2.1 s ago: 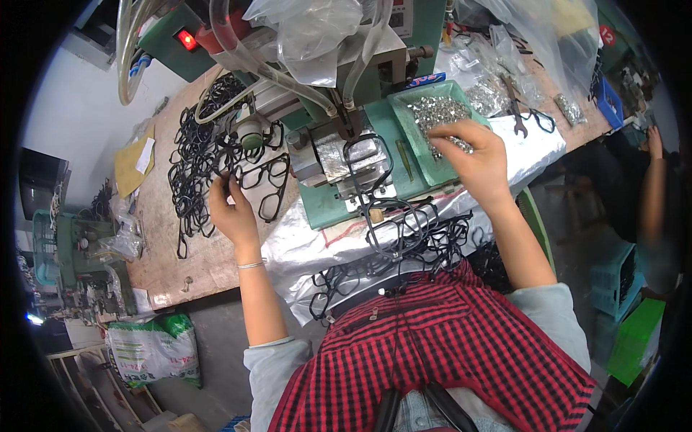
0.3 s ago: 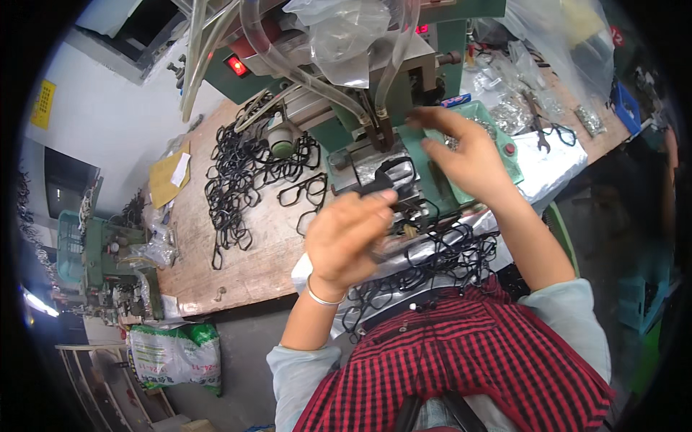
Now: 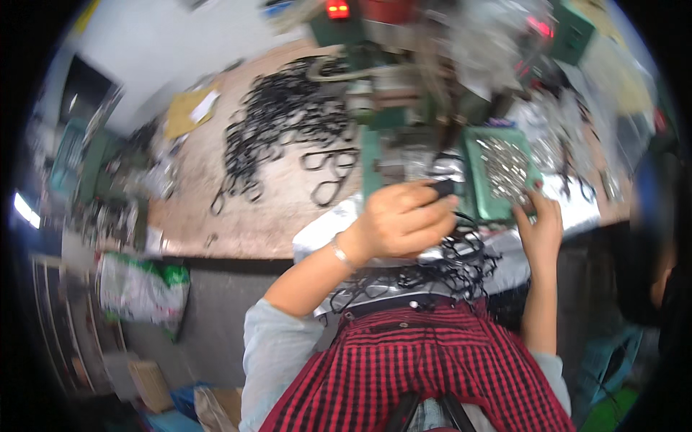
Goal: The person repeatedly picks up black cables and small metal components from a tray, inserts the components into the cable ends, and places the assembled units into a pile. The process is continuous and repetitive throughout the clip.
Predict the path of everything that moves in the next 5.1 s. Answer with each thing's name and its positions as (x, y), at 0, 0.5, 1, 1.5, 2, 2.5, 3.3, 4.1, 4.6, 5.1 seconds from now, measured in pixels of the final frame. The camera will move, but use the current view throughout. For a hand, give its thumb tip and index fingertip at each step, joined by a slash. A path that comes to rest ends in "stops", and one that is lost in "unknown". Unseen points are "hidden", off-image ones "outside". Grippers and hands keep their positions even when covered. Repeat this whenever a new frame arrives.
black eyeglass frame: hidden hidden (283, 163) (308, 167) (371, 157) (326, 131) (421, 214) (447, 204) stops
left hand: (443, 222)/(445, 217) (264, 168)/(248, 156) (291, 166)/(284, 157) (311, 164)/(317, 157) (366, 166)/(374, 144) (330, 132)/(329, 110) (405, 192)/(422, 196) (356, 218)/(357, 214) (286, 199)/(299, 190) (306, 145)/(304, 144)
right hand: (523, 209)/(530, 192) (510, 171)/(512, 164) (532, 198)/(535, 191) (456, 155)/(469, 124) (443, 150)/(458, 116) (447, 155)/(453, 133) (505, 157)/(513, 136) (510, 178)/(512, 172) (506, 172)/(507, 165) (463, 152)/(464, 139)

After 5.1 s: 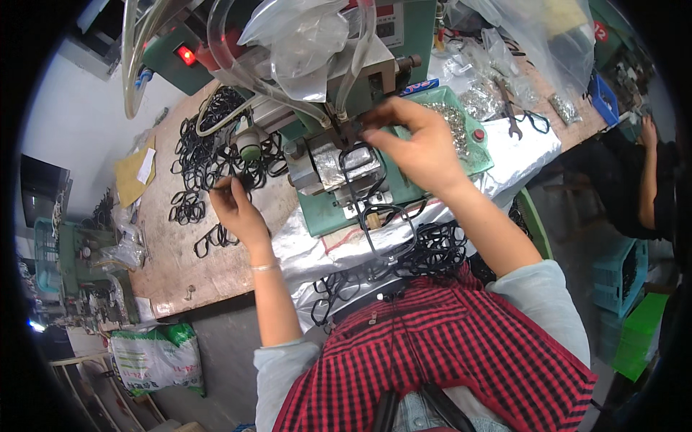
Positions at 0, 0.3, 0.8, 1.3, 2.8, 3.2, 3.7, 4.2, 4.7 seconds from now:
black eyeglass frame: (229, 186) (214, 183) (375, 194) (367, 196) hidden hidden hidden hidden hidden
black eyeglass frame: hidden hidden hidden hidden (217, 142) (370, 195) stops
left hand: (233, 181)/(231, 180) (200, 202)/(190, 186) (361, 209)/(373, 204) (351, 246)/(354, 238) (199, 166)/(182, 148) (360, 212)/(365, 211) (313, 233)/(309, 224) (244, 176)/(231, 181) (239, 189)/(240, 195)
right hand: (371, 136)/(369, 121) (351, 143)/(355, 103) (436, 136)/(437, 125) (429, 122)/(426, 113) (350, 146)/(353, 108) (436, 138)/(438, 127) (446, 130)/(446, 123) (451, 139)/(450, 132) (362, 141)/(361, 105)

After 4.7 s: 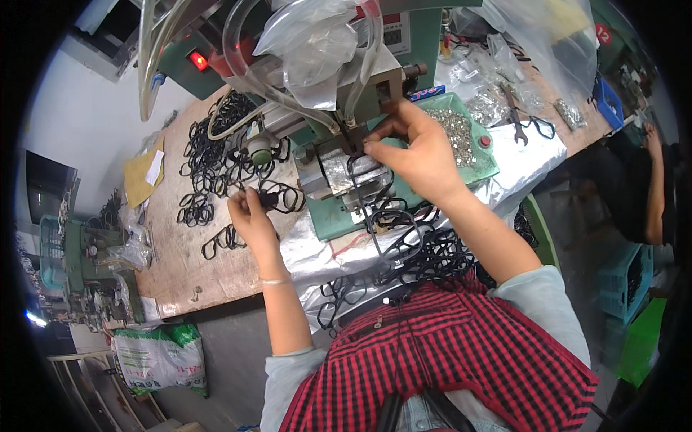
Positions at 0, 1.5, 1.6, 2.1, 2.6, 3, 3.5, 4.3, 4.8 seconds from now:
black eyeglass frame: (247, 192) (375, 197) (345, 204) (247, 198) (225, 161) (321, 209) (375, 189) (376, 200) (376, 200)
black eyeglass frame: (224, 238) (224, 238) (224, 238) (224, 238) (224, 238) (224, 238) (224, 238) (225, 234) (239, 207)
left hand: (249, 189)/(250, 195) (375, 214)/(370, 220) (354, 224)/(328, 224) (236, 217)/(217, 211) (222, 174)/(200, 162) (325, 230)/(309, 231) (390, 219)/(384, 219) (215, 227)/(211, 238) (237, 204)/(234, 207)
right hand: (371, 145)/(370, 110) (452, 152)/(455, 145) (449, 144)/(451, 138) (424, 130)/(420, 121) (358, 150)/(373, 115) (427, 144)/(427, 124) (454, 130)/(454, 121) (443, 139)/(441, 131) (375, 144)/(375, 119)

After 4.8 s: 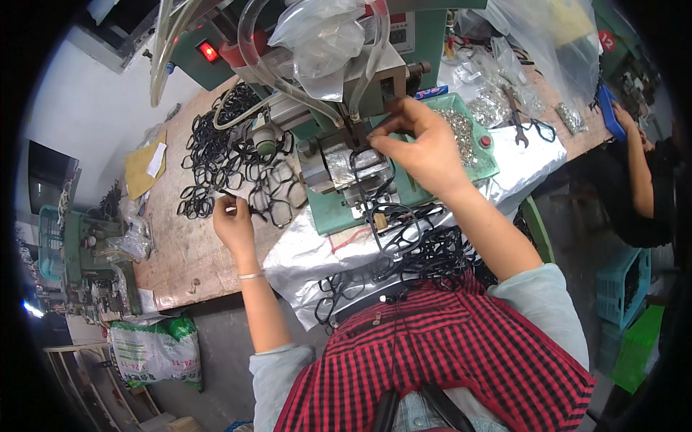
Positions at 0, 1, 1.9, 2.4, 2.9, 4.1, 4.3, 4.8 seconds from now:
black eyeglass frame: (240, 203) (382, 191) (377, 192) (377, 192) hidden hidden hidden hidden
black eyeglass frame: hidden hidden hidden hidden (199, 196) (379, 197) stops
left hand: (238, 200)/(235, 203) (375, 212)/(376, 219) (234, 204)/(212, 198) (257, 189)/(265, 179) (207, 198)/(203, 199) (370, 210)/(376, 212) (374, 216)/(378, 213) (221, 195)/(218, 187)
right hand: (377, 141)/(378, 117) (462, 134)/(465, 128) (422, 88)/(423, 79) (424, 150)/(421, 141) (358, 144)/(364, 111) (441, 146)/(444, 137) (426, 136)/(422, 123) (443, 121)/(443, 114)

